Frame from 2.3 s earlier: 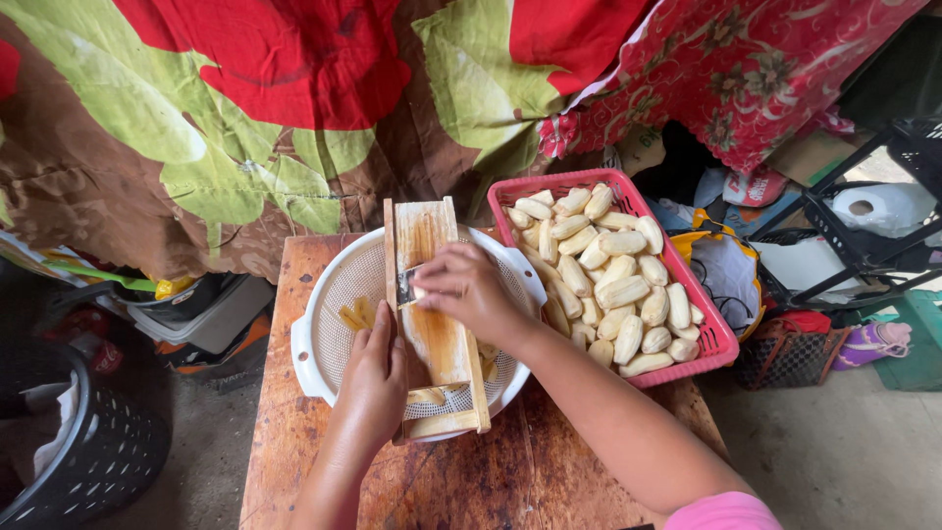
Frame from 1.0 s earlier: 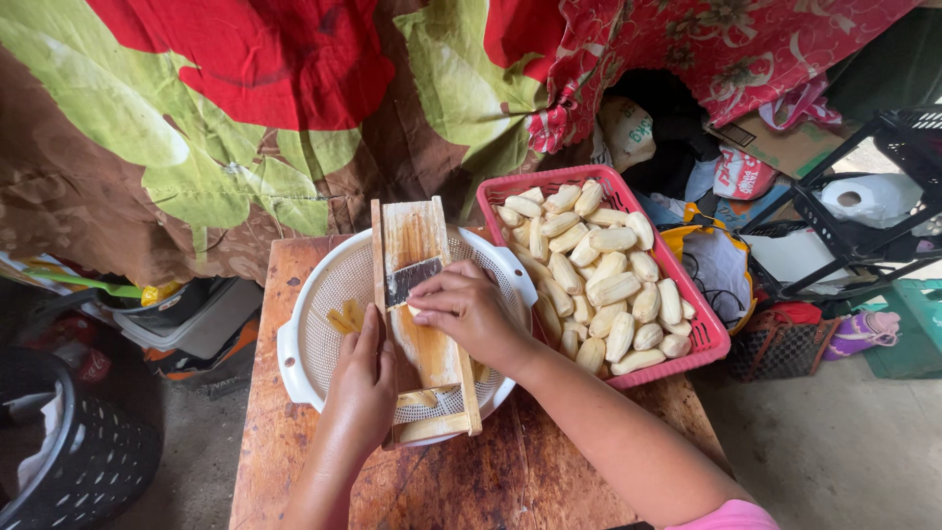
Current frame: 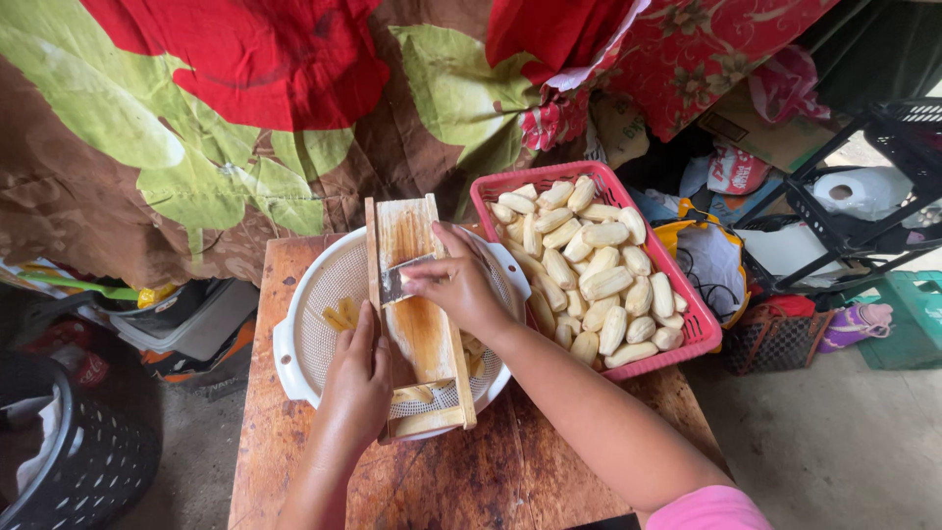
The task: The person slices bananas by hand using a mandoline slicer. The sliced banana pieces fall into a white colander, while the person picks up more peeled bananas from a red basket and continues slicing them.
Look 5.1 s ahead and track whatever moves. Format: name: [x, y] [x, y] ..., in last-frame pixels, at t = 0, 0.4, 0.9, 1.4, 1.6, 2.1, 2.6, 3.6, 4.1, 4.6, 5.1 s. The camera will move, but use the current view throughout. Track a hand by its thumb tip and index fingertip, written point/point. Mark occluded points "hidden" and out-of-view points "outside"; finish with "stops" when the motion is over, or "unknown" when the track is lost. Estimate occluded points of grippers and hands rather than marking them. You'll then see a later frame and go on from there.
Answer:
wooden mandoline slicer: [418, 315] [417, 316] [415, 315] [418, 316] [416, 314] [417, 311] [333, 276] [374, 292] [416, 313] [419, 314] [421, 320]
small peeled banana piece: [408, 277] [407, 320] [402, 280] [411, 298] [408, 282] hidden hidden hidden hidden hidden hidden
left hand: [383, 340]/[362, 309] [382, 339]/[361, 304] [379, 340]/[361, 306] [382, 339]/[362, 303] [381, 342]/[362, 304] [380, 336]/[362, 301] [289, 291]/[316, 273] [321, 307]/[330, 279] [384, 342]/[361, 303] [391, 341]/[363, 305] [393, 344]/[367, 308]
right hand: [410, 289]/[407, 269] [414, 334]/[403, 313] [405, 287]/[397, 269] [411, 303]/[405, 287] [409, 288]/[404, 272] [420, 180]/[417, 171] [475, 197]/[463, 197] [527, 265]/[515, 259] [620, 289]/[589, 267] [616, 298]/[606, 266] [575, 312]/[562, 298]

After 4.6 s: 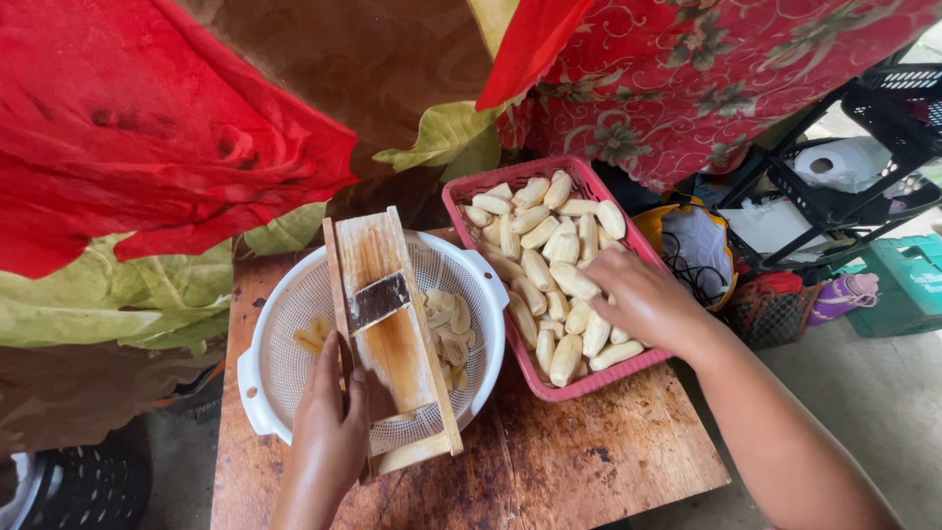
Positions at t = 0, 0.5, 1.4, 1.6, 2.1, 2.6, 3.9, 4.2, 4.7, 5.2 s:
whole peeled banana: hidden [556, 317] [355, 267] [369, 345] [353, 286] [345, 262] [351, 274] [372, 351] [359, 281] [356, 279]
right hand: [595, 303]/[583, 271] [551, 324]/[537, 309] [348, 290]/[342, 247] [370, 362]/[360, 314] [347, 307]/[343, 265] [335, 286]/[332, 250] [358, 304]/[345, 259] [383, 369]/[361, 325] [366, 299]/[353, 259] [358, 302]/[343, 263]

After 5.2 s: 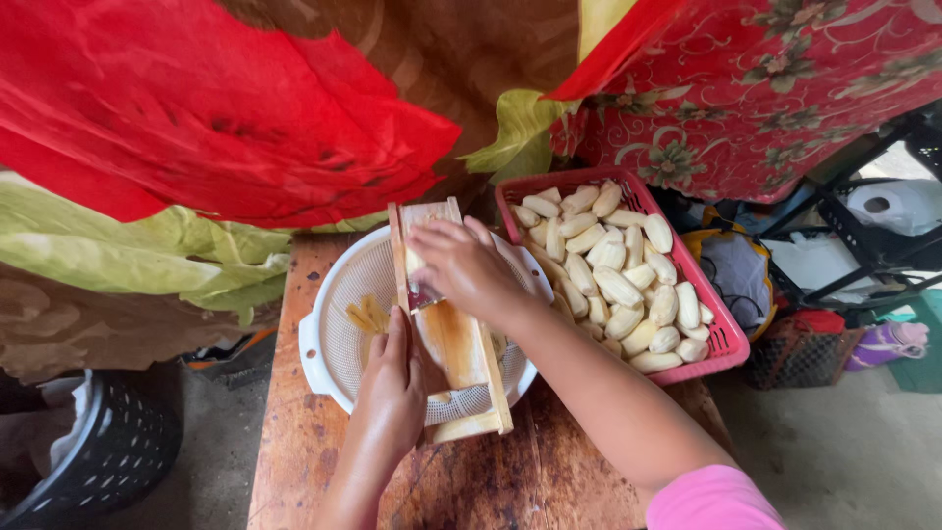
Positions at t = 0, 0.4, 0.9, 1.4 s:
whole peeled banana: [417, 261] [441, 364] [426, 282] [453, 337]
right hand: [417, 283]/[406, 244] [449, 390]/[431, 344] [425, 302]/[420, 262] [460, 375]/[441, 330]

